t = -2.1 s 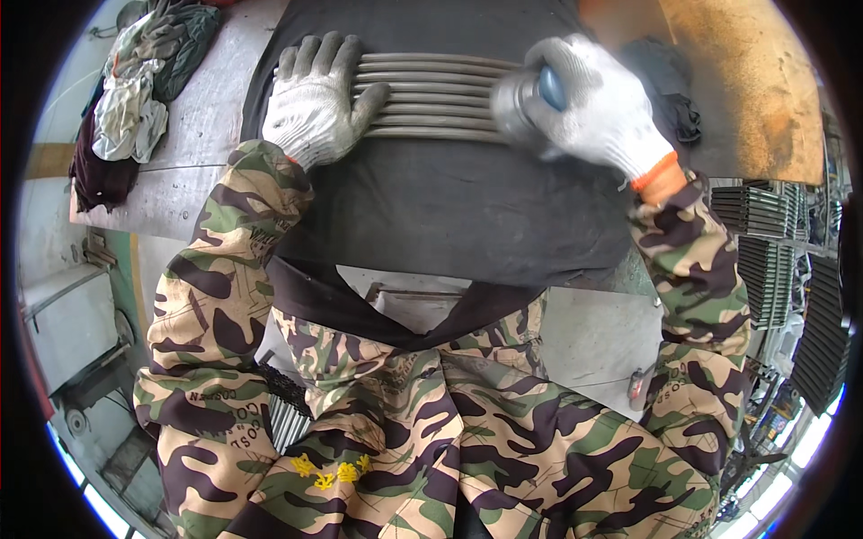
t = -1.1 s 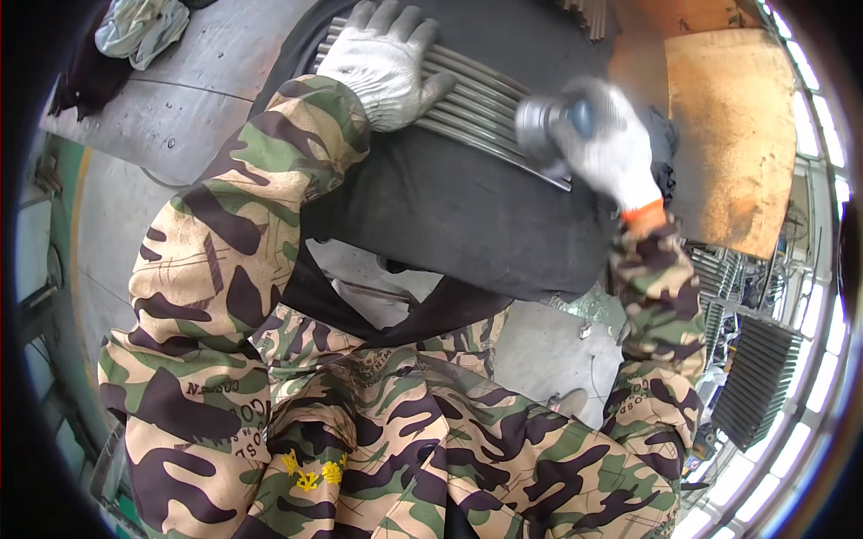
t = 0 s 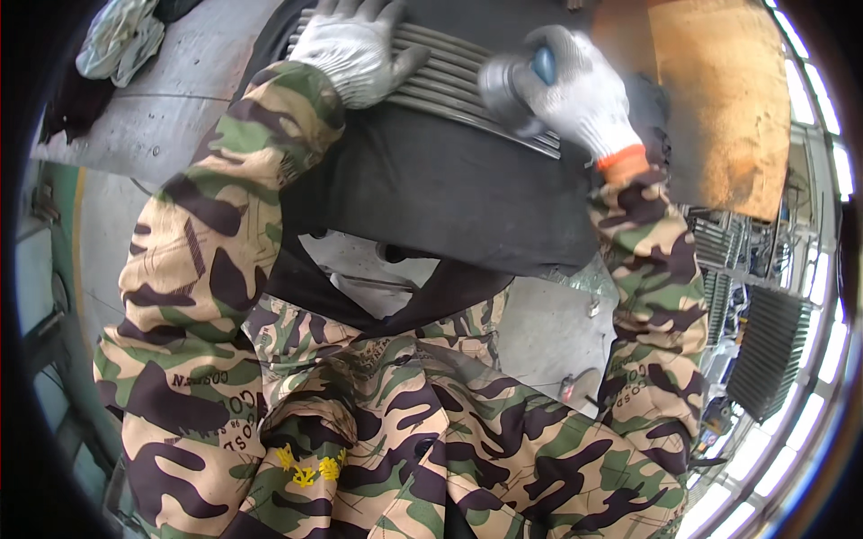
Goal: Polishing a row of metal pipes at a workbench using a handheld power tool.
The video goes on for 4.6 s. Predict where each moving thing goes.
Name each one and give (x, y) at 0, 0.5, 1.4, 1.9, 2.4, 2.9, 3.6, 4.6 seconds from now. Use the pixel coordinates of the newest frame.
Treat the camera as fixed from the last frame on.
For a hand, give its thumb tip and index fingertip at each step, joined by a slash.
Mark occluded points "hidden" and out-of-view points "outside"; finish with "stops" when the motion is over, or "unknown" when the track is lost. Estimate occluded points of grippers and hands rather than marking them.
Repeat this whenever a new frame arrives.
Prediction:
blue and silver handheld sander: (519, 85) (491, 100) (530, 107) (500, 95) (490, 93) (499, 83) (531, 105) (536, 90)
left hand: (416, 46)/outside (403, 56)/(393, 4) (396, 50)/outside (406, 48)/outside (401, 48)/outside (401, 46)/outside (391, 35)/outside (408, 39)/outside
right hand: (521, 74)/(534, 46) (511, 79)/(517, 58) (542, 97)/(555, 83) (515, 73)/(528, 51) (511, 73)/(516, 55) (509, 64)/(523, 45) (550, 87)/(560, 67) (541, 78)/(554, 57)

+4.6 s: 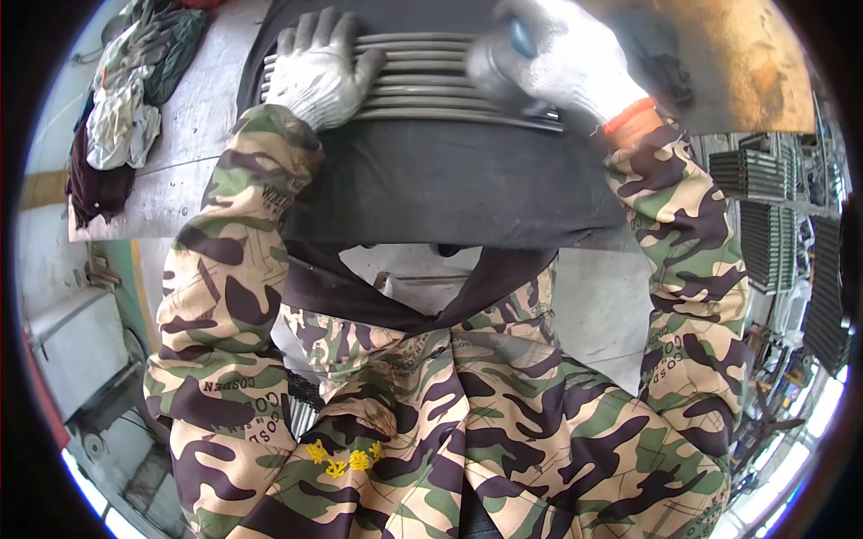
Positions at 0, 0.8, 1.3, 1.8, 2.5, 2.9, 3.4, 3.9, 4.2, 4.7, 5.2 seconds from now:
blue and silver handheld sander: (506, 62) (475, 87) (481, 58) (468, 92) (483, 77) (485, 65) (503, 69) (513, 73) (492, 75) (485, 62) (494, 92)
row of metal pipes: (411, 77) (412, 81) (417, 82) (413, 82) (417, 90) (413, 96) (418, 93) (409, 107) (405, 113) (403, 101) (409, 118)
left hand: (374, 55)/(353, 21) (384, 50)/(355, 23) (388, 52)/(361, 24) (390, 59)/(360, 29) (390, 65)/(365, 34) (379, 77)/(361, 42) (385, 62)/(365, 33) (366, 93)/(348, 50) (366, 100)/(346, 56) (352, 72)/(340, 37) (372, 86)/(367, 48)
right hand: (504, 48)/(512, 23) (470, 65)/(469, 34) (476, 44)/(475, 14) (460, 67)/(460, 37) (480, 58)/(484, 27) (484, 54)/(486, 26) (508, 51)/(510, 22) (523, 58)/(515, 26) (504, 59)/(492, 30) (487, 53)/(491, 21) (496, 69)/(491, 36)

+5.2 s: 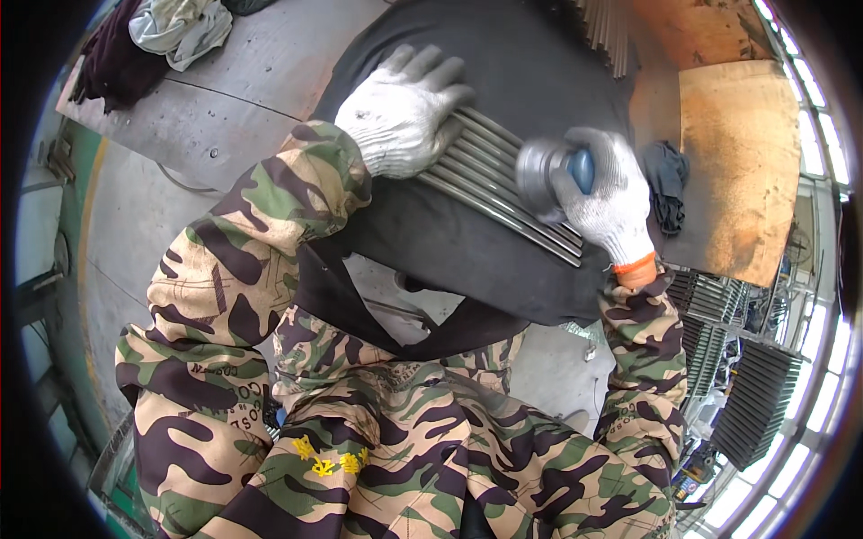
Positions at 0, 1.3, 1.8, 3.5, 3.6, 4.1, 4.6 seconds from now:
blue and silver handheld sander: (556, 177) (512, 144) (514, 146) (566, 187) (566, 187) (558, 187) (551, 214)
row of metal pipes: (472, 162) (466, 156) (468, 151) (468, 155) (465, 153) (464, 163) (451, 156)
left hand: (455, 119)/(465, 80) (452, 100)/(454, 60) (447, 104)/(446, 61) (442, 96)/(440, 58) (439, 93)/(437, 55) (430, 103)/(431, 66) (417, 94)/(416, 57)
right hand: (565, 159)/(575, 132) (521, 133)/(532, 102) (520, 133)/(532, 103) (572, 175)/(582, 150) (572, 179)/(582, 154) (568, 179)/(577, 153) (554, 210)/(567, 184)

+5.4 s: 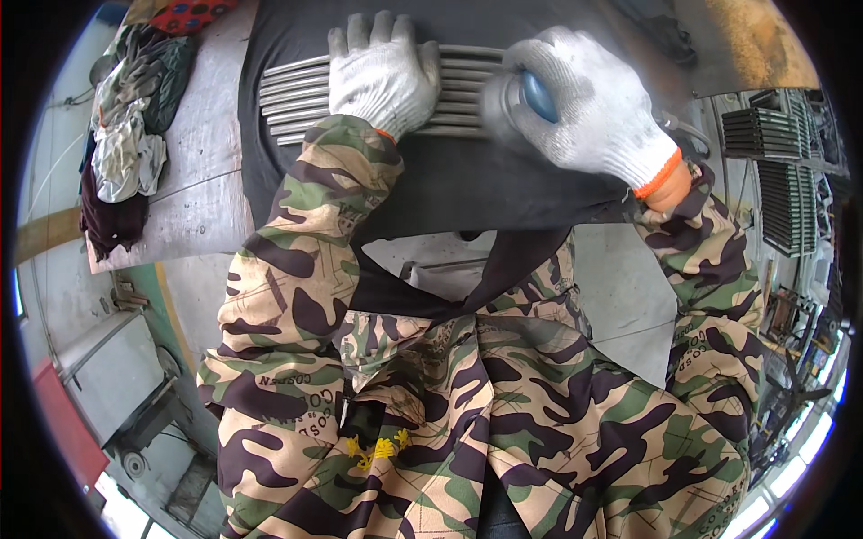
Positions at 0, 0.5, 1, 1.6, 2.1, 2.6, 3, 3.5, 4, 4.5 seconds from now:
blue and silver handheld sander: (520, 105) (525, 104) (537, 107) (539, 87) (527, 81) (508, 77) (511, 87) (475, 99) (459, 93) (465, 73)
row of metal pipes: (411, 90) (409, 89) (421, 99) (418, 108) (423, 99) (419, 104) (416, 110) (430, 93) (419, 103) (420, 113)
left hand: (427, 43)/(408, 25) (430, 56)/(410, 23) (441, 75)/(420, 30) (438, 93)/(414, 41) (440, 78)/(415, 28) (434, 70)/(415, 31) (393, 69)/(366, 27) (404, 39)/(375, 7) (398, 53)/(374, 20) (398, 77)/(370, 33)
right hand: (525, 94)/(517, 57) (527, 90)/(516, 56) (537, 98)/(541, 64) (539, 80)/(544, 45) (527, 67)/(533, 36) (513, 69)/(512, 37) (513, 72)/(506, 43) (481, 89)/(464, 52) (456, 78)/(447, 46) (466, 48)/(465, 18)

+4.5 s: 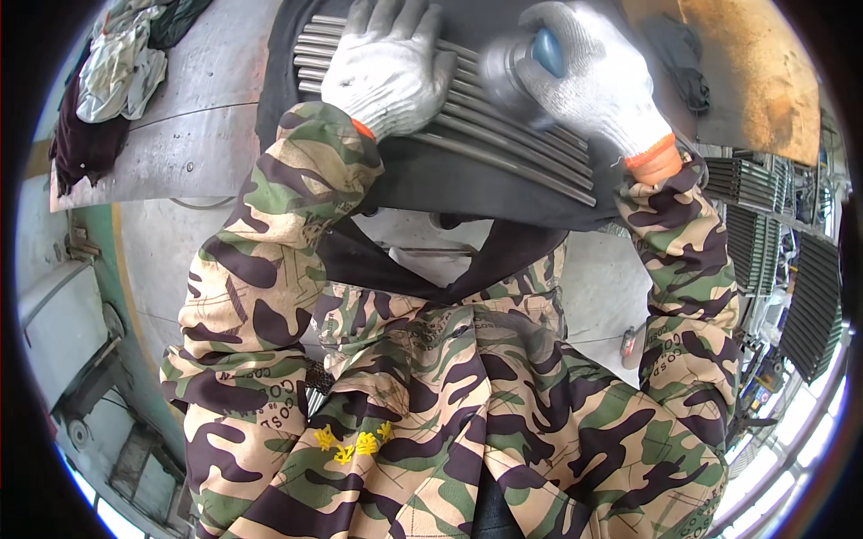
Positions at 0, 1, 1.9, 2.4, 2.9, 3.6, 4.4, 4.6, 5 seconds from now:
blue and silver handheld sander: (523, 70) (565, 92) (561, 110) (578, 135) (575, 138) (569, 130) (533, 114) (543, 111) (523, 91)
row of metal pipes: (452, 94) (444, 91) (462, 85) (459, 78) (446, 76) (439, 80) (457, 75) (470, 75) (462, 80)
left hand: (442, 53)/(425, 3) (423, 34)/outside (446, 43)/(439, 12) (438, 21)/outside (402, 25)/outside (406, 26)/outside (429, 33)/outside (450, 20)/outside (441, 36)/outside
right hand: (532, 48)/(541, 20) (575, 83)/(585, 57) (566, 97)/(570, 68) (586, 126)/(589, 97) (584, 129)/(586, 106) (576, 120)/(580, 91) (541, 103)/(540, 73) (549, 100)/(551, 73) (533, 82)/(531, 44)

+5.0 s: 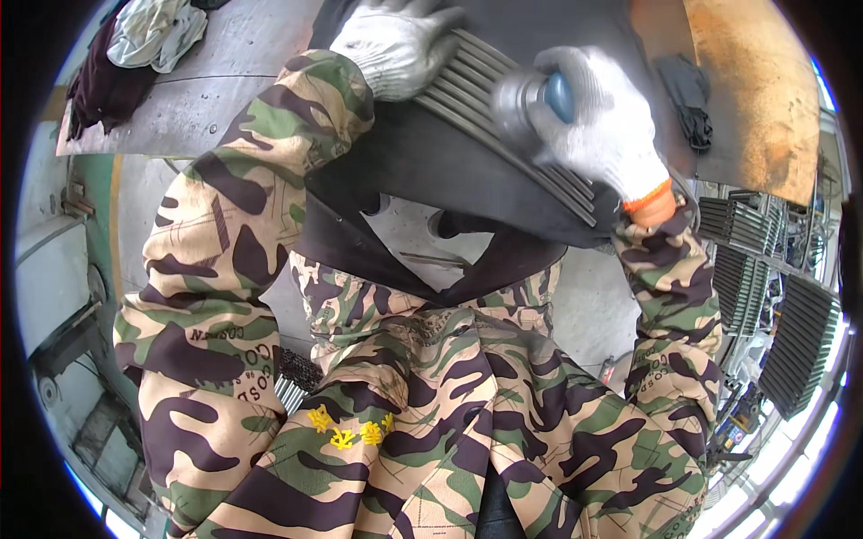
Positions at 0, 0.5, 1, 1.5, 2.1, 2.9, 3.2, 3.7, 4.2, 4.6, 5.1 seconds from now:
blue and silver handheld sander: (534, 106) (497, 98) (491, 91) (547, 88) (564, 118) (574, 181) (567, 180) (571, 120) (659, 132) (686, 156) (689, 156)
row of metal pipes: (472, 89) (464, 84) (459, 86) (466, 78) (452, 87) (440, 91) (433, 93) (444, 110) (441, 123) (440, 134) (437, 132)
left hand: (458, 43)/(454, 6) (431, 16)/outside (422, 24)/outside (444, 5)/outside (411, 11)/outside (387, 13)/outside (380, 18)/outside (381, 41)/(380, 0) (379, 120)/(388, 21) (345, 140)/(386, 30) (346, 147)/(360, 33)
right hand: (544, 98)/(547, 62) (499, 85)/(504, 47) (495, 73)/(499, 37) (555, 74)/(565, 48) (579, 105)/(588, 81) (585, 179)/(588, 150) (578, 176)/(582, 147) (580, 108)/(584, 80) (667, 127)/(677, 113) (697, 145)/(708, 134) (699, 143)/(712, 135)

